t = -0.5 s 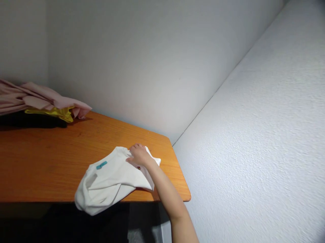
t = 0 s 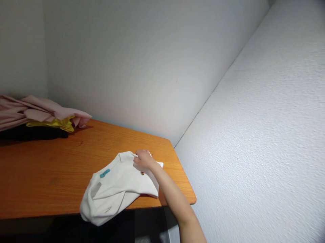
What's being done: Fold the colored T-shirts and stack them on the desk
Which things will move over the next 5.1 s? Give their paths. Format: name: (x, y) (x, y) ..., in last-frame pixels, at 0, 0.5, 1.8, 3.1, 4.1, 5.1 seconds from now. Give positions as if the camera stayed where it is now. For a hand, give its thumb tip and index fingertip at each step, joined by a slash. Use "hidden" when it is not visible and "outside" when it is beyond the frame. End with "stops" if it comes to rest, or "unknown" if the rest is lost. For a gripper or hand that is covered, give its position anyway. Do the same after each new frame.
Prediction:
white T-shirt: (119, 186) (124, 184) (160, 177) (123, 164) (120, 168) (122, 178)
pink T-shirt: (38, 111) (38, 111) hidden (17, 112) stops
right hand: (136, 158)/(136, 159) (133, 156)/(134, 155) (286, 122)/(276, 140) (143, 158)/(148, 151) (166, 150)/(166, 151) (167, 189)/(171, 186)

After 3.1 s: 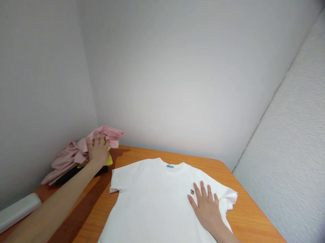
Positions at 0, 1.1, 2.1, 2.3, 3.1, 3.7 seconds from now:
white T-shirt: (165, 206) (162, 212) outside outside (172, 241) (168, 201)
right hand: (191, 198)/(195, 185) (227, 185)/(226, 186) outside outside (230, 217)/(230, 212) unknown

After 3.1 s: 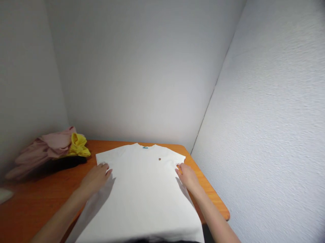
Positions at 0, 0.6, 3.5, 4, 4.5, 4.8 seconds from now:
white T-shirt: (142, 192) (141, 177) (122, 194) (127, 189) (134, 184) (134, 180)
left hand: (110, 171)/(107, 172) (122, 157)/(118, 151) unknown

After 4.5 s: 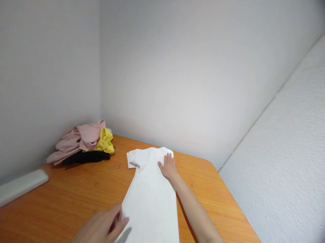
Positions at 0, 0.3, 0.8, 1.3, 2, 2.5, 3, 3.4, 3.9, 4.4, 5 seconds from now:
white T-shirt: (152, 196) (153, 192) (153, 192) (150, 188) (156, 184) (158, 186) (156, 198) (151, 211) (148, 215) (150, 217) (149, 225)
left hand: (126, 217)/(121, 226) (152, 167)/(154, 163) (150, 165)/(149, 159) unknown
right hand: (159, 162)/(166, 156) (158, 160)/(165, 154) (159, 159)/(165, 153) (144, 167)/(154, 157) (138, 179)/(145, 167) (124, 205)/(138, 178) outside/(125, 212) (159, 186)/(164, 172) (160, 196)/(162, 177) outside outside

